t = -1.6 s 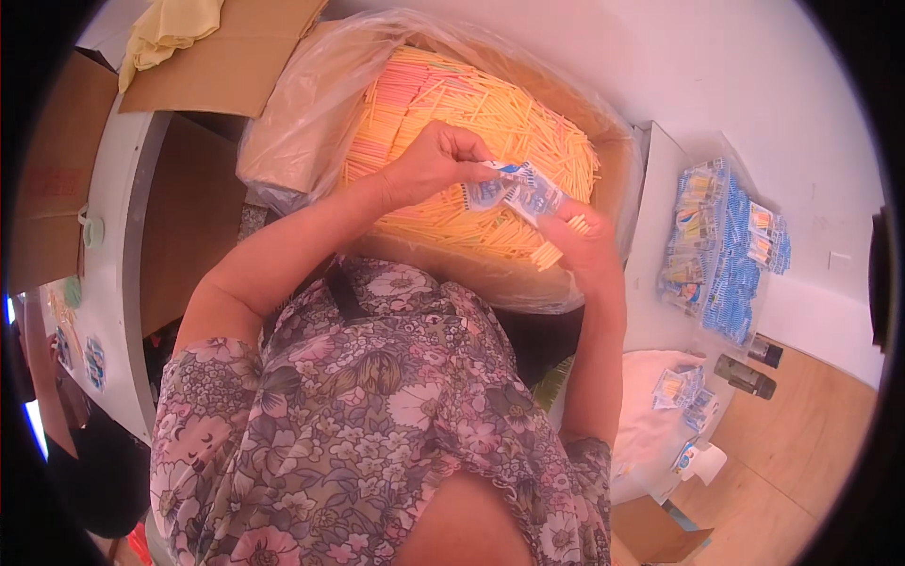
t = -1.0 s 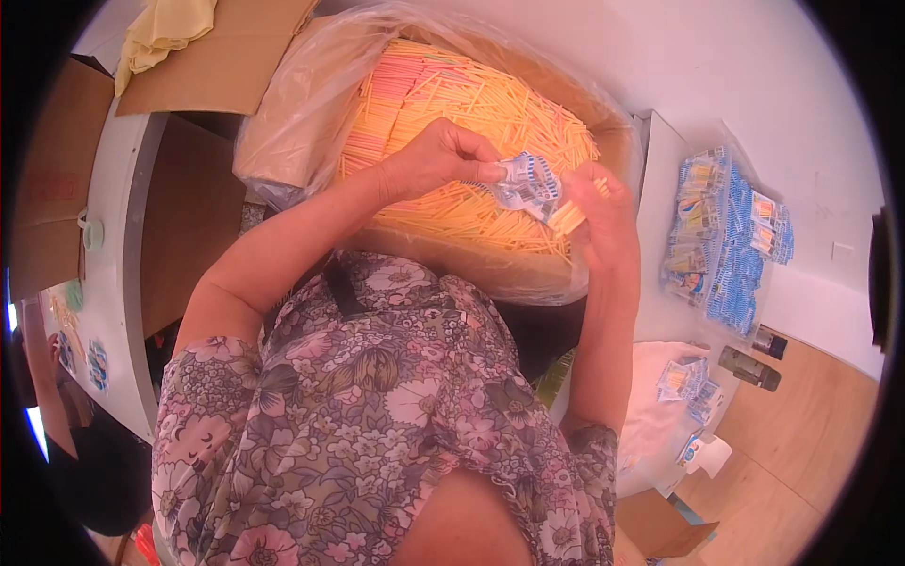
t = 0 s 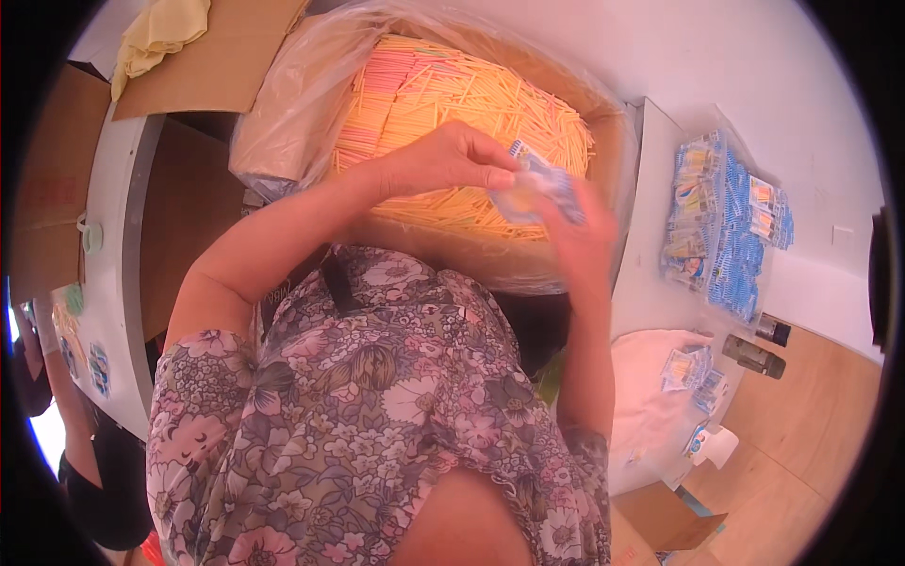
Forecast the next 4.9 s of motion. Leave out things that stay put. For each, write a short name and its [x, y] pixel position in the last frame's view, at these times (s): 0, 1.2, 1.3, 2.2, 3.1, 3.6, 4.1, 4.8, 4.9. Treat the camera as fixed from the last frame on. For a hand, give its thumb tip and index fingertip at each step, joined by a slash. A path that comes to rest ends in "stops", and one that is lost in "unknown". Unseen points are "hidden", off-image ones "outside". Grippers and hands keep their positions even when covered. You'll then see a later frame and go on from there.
blue and white plastic packet: hidden [558, 166] [549, 128] [403, 64] [369, 69] [479, 207] [500, 177] [526, 177] [526, 179]
bunch of pink and yellow sticks: hidden hidden hidden hidden hidden [490, 156] [520, 171] [564, 194] [554, 190]
stack of blue and white packets: [534, 160] [521, 191] [536, 182] [558, 198] stops
left hand: [507, 175]/[513, 172] [539, 145]/[522, 141] [532, 114]/[511, 112] [391, 79]/[400, 75] [356, 64]/[372, 68] [466, 191]/[467, 186] [497, 166]/[499, 172] [495, 188]/[503, 182] [498, 191]/[505, 184]
right hand: [549, 207]/[565, 189] [553, 188]/[557, 174] [559, 189]/[565, 176] [438, 169]/[439, 153] [416, 144]/[420, 141] [485, 166]/[481, 157] [526, 213]/[537, 216] [564, 155]/[572, 171] [555, 150]/[561, 167]

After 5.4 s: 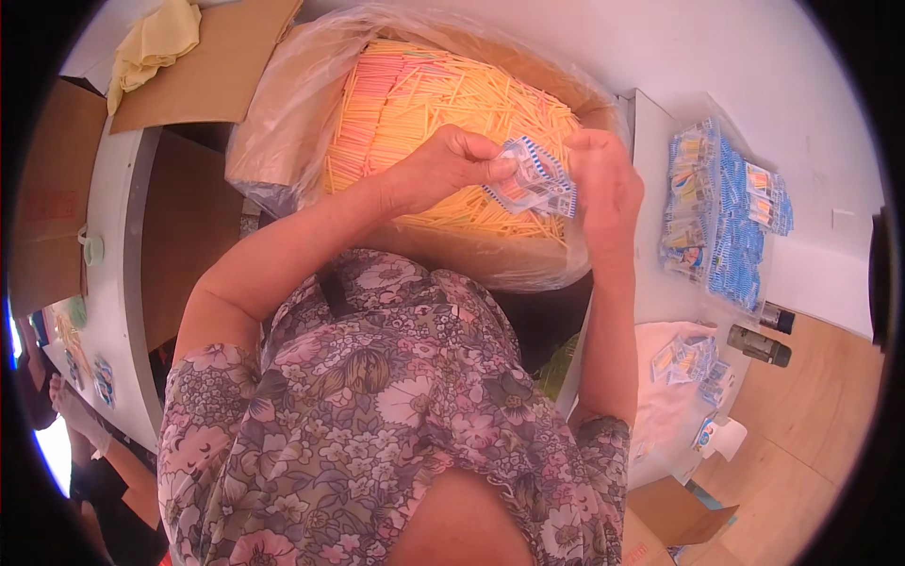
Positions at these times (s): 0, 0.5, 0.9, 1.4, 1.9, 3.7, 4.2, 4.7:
blue and white plastic packet: [523, 175] [675, 358] [686, 364] hidden hidden hidden hidden hidden
bunch of pink and yellow sticks: [509, 173] [670, 359] hidden hidden hidden hidden hidden hidden
blue and white plastic packet: hidden hidden [551, 191] [560, 192] [437, 198] [464, 191] [490, 236] [497, 201]
bunch of pink and yellow sticks: hidden hidden hidden hidden hidden [456, 131] [510, 166] [561, 219]
left hand: [511, 170]/[518, 179] [522, 181]/[532, 160] [539, 192]/[554, 174] [550, 189]/[554, 179] [420, 186]/[414, 182] [456, 178]/[459, 176] [494, 212]/[498, 204] [493, 184]/[494, 187]
right hand: [567, 154]/[567, 153] [683, 355]/[694, 346] [682, 356]/[698, 356] [577, 201]/[591, 185] [432, 113]/[437, 109] [455, 108]/[435, 116] [482, 156]/[497, 159] [577, 180]/[578, 191]

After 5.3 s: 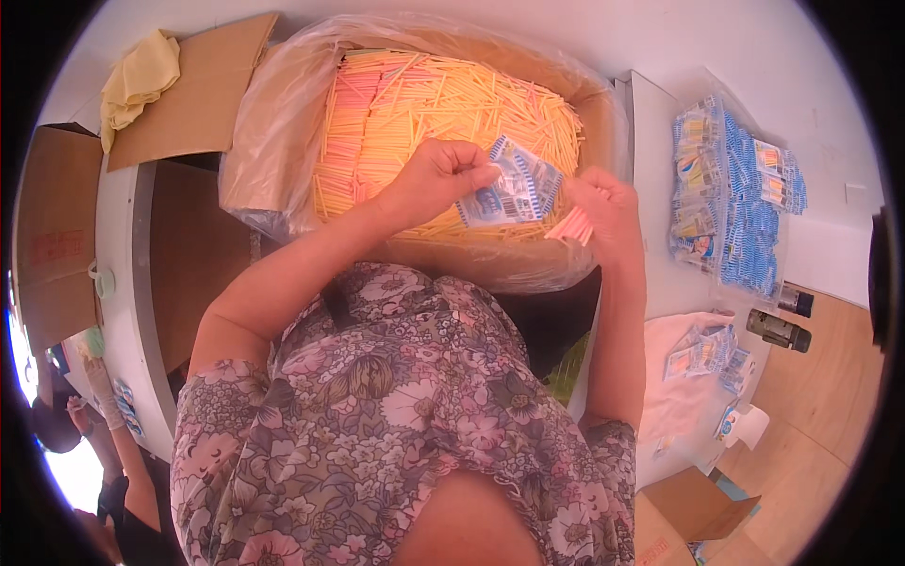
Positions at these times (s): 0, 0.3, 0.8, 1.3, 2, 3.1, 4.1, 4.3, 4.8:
blue and white plastic packet: [499, 198] [528, 190] [512, 181] [539, 223] [705, 348] hidden hidden hidden hidden
bunch of pink and yellow sticks: [573, 226] [568, 210] [547, 165] [531, 224] hidden hidden hidden hidden hidden
blue and white plastic packet: hidden hidden hidden hidden hidden [477, 205] [467, 205] [465, 201] [458, 194]
bunch of pink and yellow sticks: hidden hidden hidden hidden hidden hidden [431, 98] [422, 108] [436, 120]
left hand: [494, 177]/[496, 183] [493, 186]/[495, 181] [497, 183]/[504, 182] [515, 189]/[518, 187] [525, 152]/[528, 141] [456, 202]/[451, 200] [449, 202]/[445, 198] stops
right hand: [561, 190]/[567, 197] [569, 154]/[575, 174] [531, 132]/[541, 148] [563, 218]/[574, 203] [697, 339]/[710, 339] [418, 98]/[418, 93] [423, 66]/[417, 74] [404, 84]/[400, 93] [393, 109]/[392, 103]

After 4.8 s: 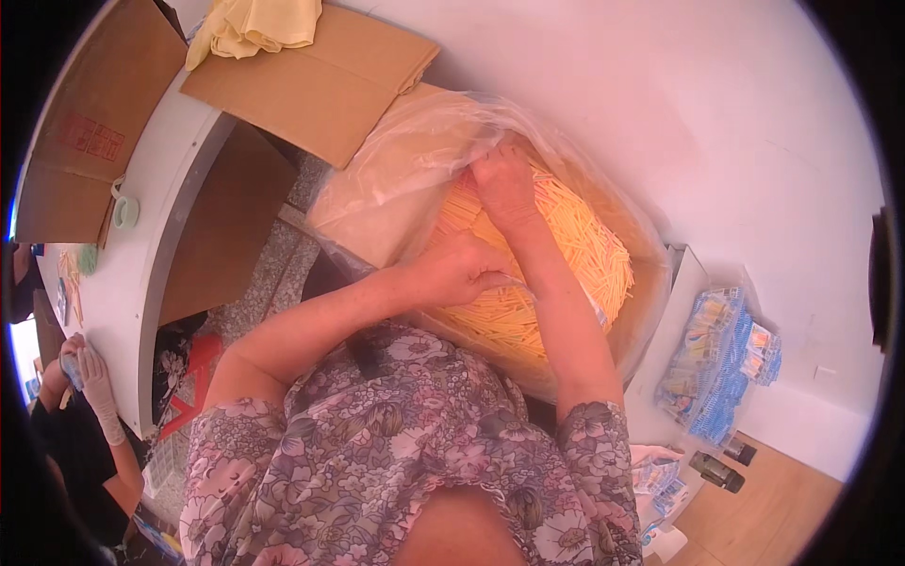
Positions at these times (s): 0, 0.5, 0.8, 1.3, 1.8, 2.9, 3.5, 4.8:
blue and white plastic packet: [512, 280] [514, 286] [531, 304] [531, 326] [564, 298] [565, 290] [620, 442] hidden
bunch of pink and yellow sticks: [519, 202] [531, 228] [539, 246] [570, 285] hidden hidden hidden hidden
stack of blue and white packets: [600, 311] [600, 311] [600, 311] hidden hidden hidden [568, 294] [561, 274]
left hand: [501, 283]/[494, 277] [501, 280]/[497, 275] [523, 291]/[529, 287] [535, 313]/[541, 308] [558, 290]/[560, 295] [552, 295]/[558, 294] [551, 278]/[563, 267] [526, 241]/[533, 229]
right hand: [479, 165]/[480, 158] [550, 179]/[550, 181] [567, 218]/[549, 222] [568, 270]/[563, 270] [563, 311]/[568, 315] [607, 294]/[607, 302] [635, 440]/[638, 436] [576, 287]/[591, 278]

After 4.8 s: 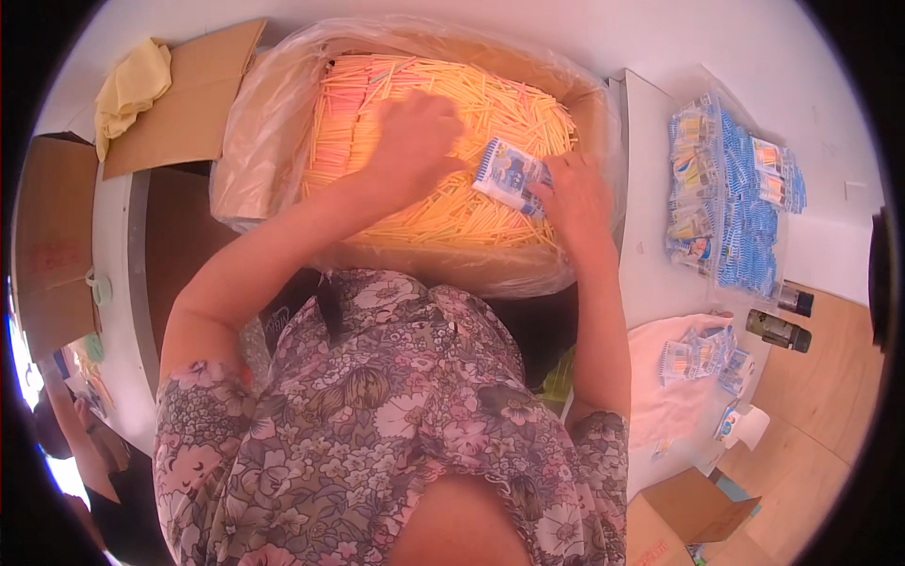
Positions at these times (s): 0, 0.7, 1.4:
left hand: [459, 160]/[458, 144] [529, 160]/[529, 157] [525, 142]/[523, 135]
right hand: [539, 187]/[551, 171] [555, 188]/[574, 151] [552, 145]/[559, 137]

